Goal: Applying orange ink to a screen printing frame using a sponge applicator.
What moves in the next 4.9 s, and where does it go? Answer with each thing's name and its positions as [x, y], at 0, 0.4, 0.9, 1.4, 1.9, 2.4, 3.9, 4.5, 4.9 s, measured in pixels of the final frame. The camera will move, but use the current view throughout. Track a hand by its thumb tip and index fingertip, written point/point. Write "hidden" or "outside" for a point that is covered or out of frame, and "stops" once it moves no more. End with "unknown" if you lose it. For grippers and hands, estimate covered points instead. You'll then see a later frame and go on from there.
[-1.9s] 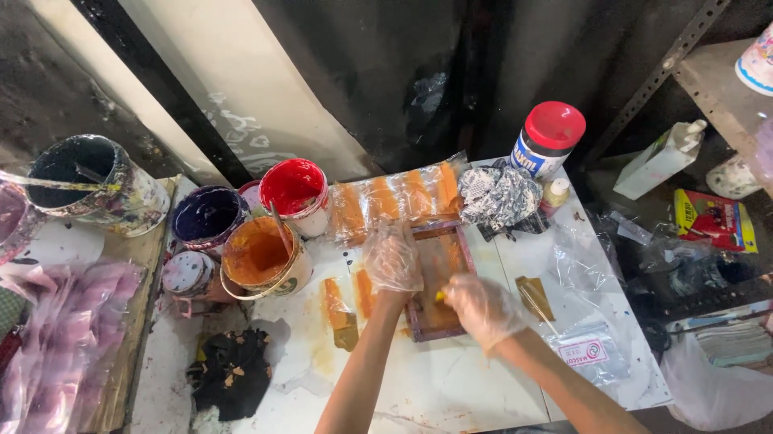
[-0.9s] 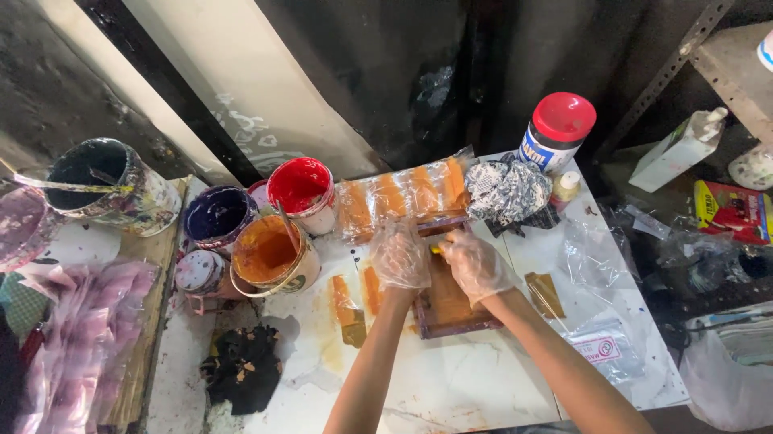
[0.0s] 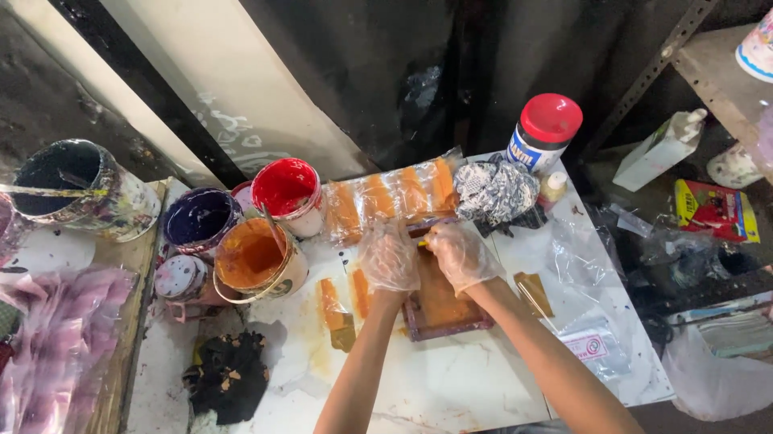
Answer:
small yellow sponge applicator: [424, 244] [447, 308] [423, 246] [437, 307] [424, 261] [438, 295] [435, 302] [424, 247] [440, 307]
left hand: [406, 221]/[399, 226] [403, 225]/[398, 229] [403, 223]/[398, 230] [402, 226]/[395, 232] [401, 225]/[393, 234] [406, 239]/[397, 244] [404, 229]/[394, 238] [406, 225]/[401, 231] [408, 230]/[399, 239]
right hand: [430, 247]/[435, 249] [453, 305]/[451, 305] [429, 250]/[429, 251] [452, 306]/[437, 299] [431, 262]/[432, 260] [442, 293]/[448, 295] [437, 308]/[438, 314] [430, 250]/[431, 250] [446, 303]/[444, 300]

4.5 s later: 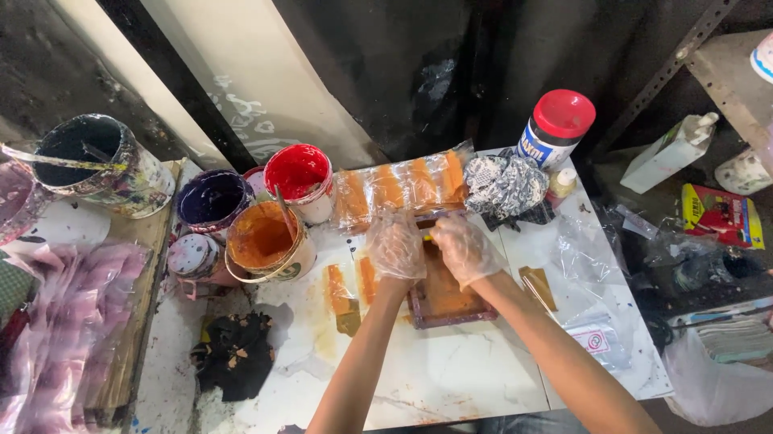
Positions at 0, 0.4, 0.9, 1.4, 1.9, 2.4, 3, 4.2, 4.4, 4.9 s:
small yellow sponge applicator: [430, 237] [444, 295] [430, 237] [443, 293] [432, 244] [445, 278] [449, 299] [439, 242] [432, 238] [446, 277]
right hand: [435, 240]/[437, 240] [450, 291]/[448, 289] [433, 241]/[437, 239] [452, 287]/[450, 284] [439, 245]/[438, 246] [454, 277]/[446, 271] [454, 292]/[457, 295] [442, 248]/[444, 248] [438, 242]/[439, 241] [449, 275]/[449, 275]

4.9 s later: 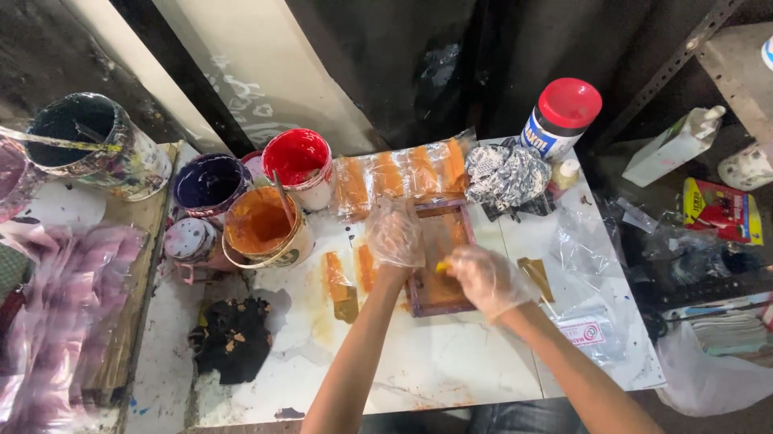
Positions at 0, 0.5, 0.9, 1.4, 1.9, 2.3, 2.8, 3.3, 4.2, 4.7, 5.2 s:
small yellow sponge applicator: [443, 266] [439, 260] [444, 250] [442, 275] [436, 225] [439, 268] [434, 227] [447, 290] [449, 284] [434, 234] [442, 253]
left hand: [414, 201]/[403, 214] [414, 204]/[404, 210] [414, 204]/[408, 214] [413, 199]/[405, 216] [413, 207]/[407, 218] [413, 202]/[405, 216] [415, 201]/[406, 210] [414, 203]/[406, 219] [417, 209]/[401, 218] [413, 209]/[407, 226] [420, 230]/[409, 224]
right hand: [446, 265]/[446, 264] [444, 265]/[442, 261] [448, 254]/[452, 242] [455, 275]/[449, 272] [437, 225]/[442, 222] [452, 271]/[445, 272] [439, 228]/[441, 228] [455, 287]/[454, 292] [453, 282]/[452, 280] [442, 237]/[441, 242] [444, 256]/[451, 255]

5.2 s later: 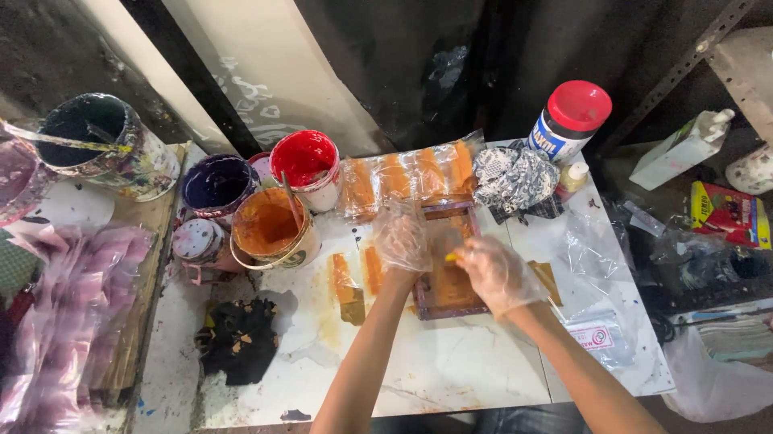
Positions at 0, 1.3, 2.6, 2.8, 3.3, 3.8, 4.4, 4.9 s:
small yellow sponge applicator: [453, 257] [440, 219] [439, 245] [445, 278] [438, 223] [452, 288] [444, 246] [443, 234]
left hand: [429, 233]/[418, 227] [417, 204]/[415, 213] [419, 226]/[418, 225] [422, 232]/[419, 233] [421, 219]/[417, 223] [416, 228]/[412, 226] [417, 206]/[413, 202] [428, 200]/[421, 203]
right hand: [454, 260]/[462, 259] [444, 225]/[445, 222] [447, 248]/[443, 247] [453, 280]/[449, 280] [439, 228]/[445, 227] [459, 285]/[459, 293] [449, 247]/[448, 246] [441, 243]/[447, 236]

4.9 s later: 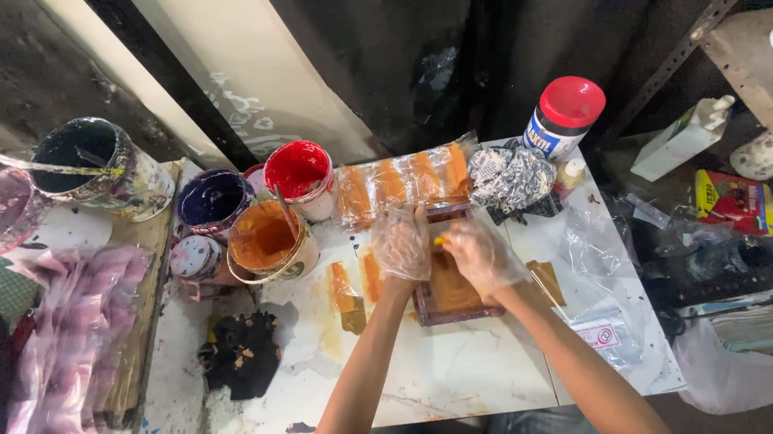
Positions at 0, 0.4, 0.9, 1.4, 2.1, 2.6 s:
small yellow sponge applicator: [441, 241] [441, 258] [449, 258] [447, 214] stops
left hand: [422, 209]/[415, 213] [421, 212]/[417, 220] [423, 211]/[413, 225] [429, 206]/[409, 216] [391, 232]/[390, 232] [387, 273]/[390, 263]
right hand: [440, 250]/[445, 243] [449, 256]/[446, 258] [452, 260]/[452, 266] [456, 208]/[457, 200] [479, 249]/[483, 254] [483, 248]/[476, 245]

